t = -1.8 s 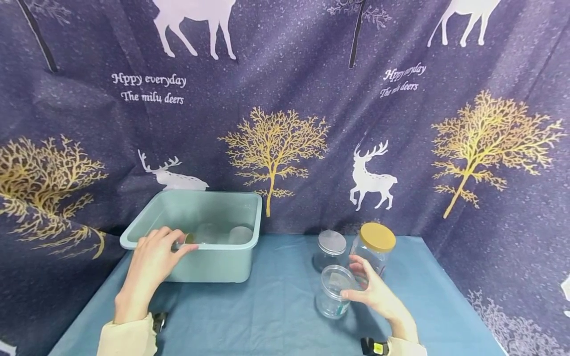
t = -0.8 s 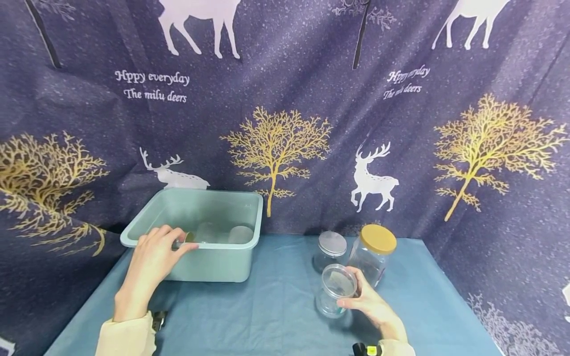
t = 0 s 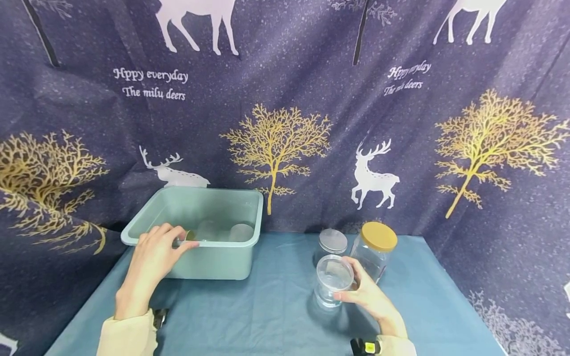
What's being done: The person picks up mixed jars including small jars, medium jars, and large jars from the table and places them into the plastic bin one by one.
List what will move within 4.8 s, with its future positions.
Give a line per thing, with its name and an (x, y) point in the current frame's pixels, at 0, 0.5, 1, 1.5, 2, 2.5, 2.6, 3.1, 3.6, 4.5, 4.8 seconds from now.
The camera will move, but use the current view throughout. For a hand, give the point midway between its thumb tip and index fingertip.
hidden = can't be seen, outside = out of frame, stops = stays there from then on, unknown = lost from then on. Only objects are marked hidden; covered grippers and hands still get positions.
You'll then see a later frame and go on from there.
clear-lidded jar with teal label: (333, 281) (330, 280) (328, 265) (312, 245) (293, 233) (265, 215) (254, 212) (228, 216) (227, 224) (216, 231) (216, 231)
right hand: (336, 279) (332, 277) (327, 269) (312, 249) (294, 237) (260, 216) (253, 214) (228, 222) (228, 226) (225, 216) (236, 219)

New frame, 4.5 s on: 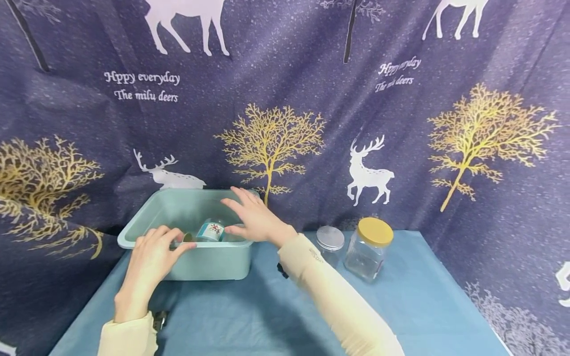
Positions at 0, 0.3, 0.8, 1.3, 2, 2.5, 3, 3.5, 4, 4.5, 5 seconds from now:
large clear jar with gold lid: (369, 248) (369, 248) (369, 248) (369, 248) (369, 248) (369, 248) (368, 246) (371, 245) (373, 245) (378, 243) (385, 237)
right hand: (221, 216) (231, 218) (282, 231) (337, 230) (389, 227) (393, 235) (380, 245) (382, 245) (382, 246) (389, 243) (396, 241)

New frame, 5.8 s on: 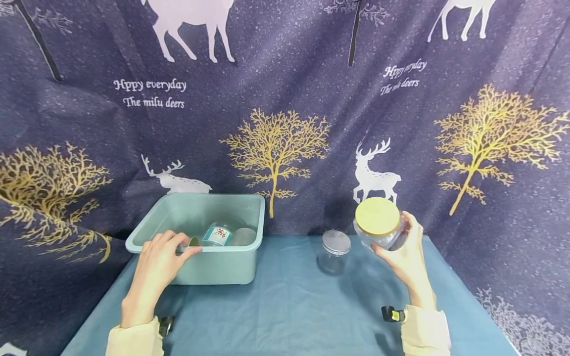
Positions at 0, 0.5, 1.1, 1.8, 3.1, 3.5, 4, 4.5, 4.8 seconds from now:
large clear jar with gold lid: (379, 224) (349, 217) (318, 208) (268, 204) (209, 207) (204, 212) (189, 218) (177, 221) (177, 221)
right hand: (388, 231) (358, 221) (322, 210) (270, 205) (202, 214) (198, 221) (196, 220) (204, 221) (220, 216)

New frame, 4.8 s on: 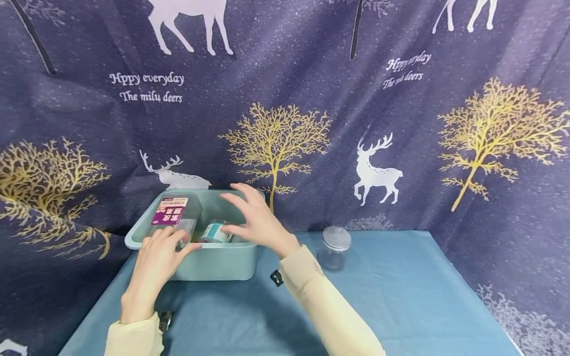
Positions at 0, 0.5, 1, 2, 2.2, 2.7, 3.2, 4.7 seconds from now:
right hand: (219, 213) (264, 226) (303, 233) (346, 243) (344, 246) (339, 248) (339, 247) (345, 239)

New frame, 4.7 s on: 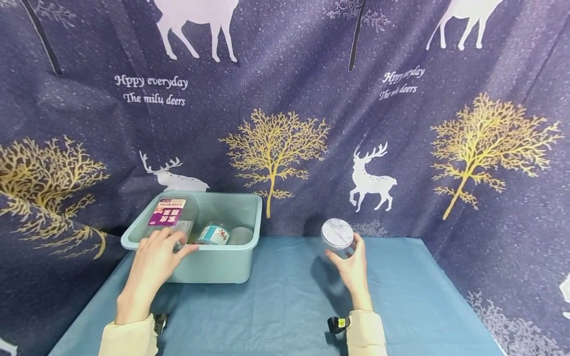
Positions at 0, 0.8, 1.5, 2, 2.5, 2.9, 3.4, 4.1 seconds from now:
clear jar with silver lid: (338, 240) (332, 235) (326, 228) (310, 219) (286, 210) (270, 205) (245, 209) (239, 221)
right hand: (340, 243) (333, 239) (329, 234) (314, 223) (290, 212) (274, 205) (245, 210) (241, 213)

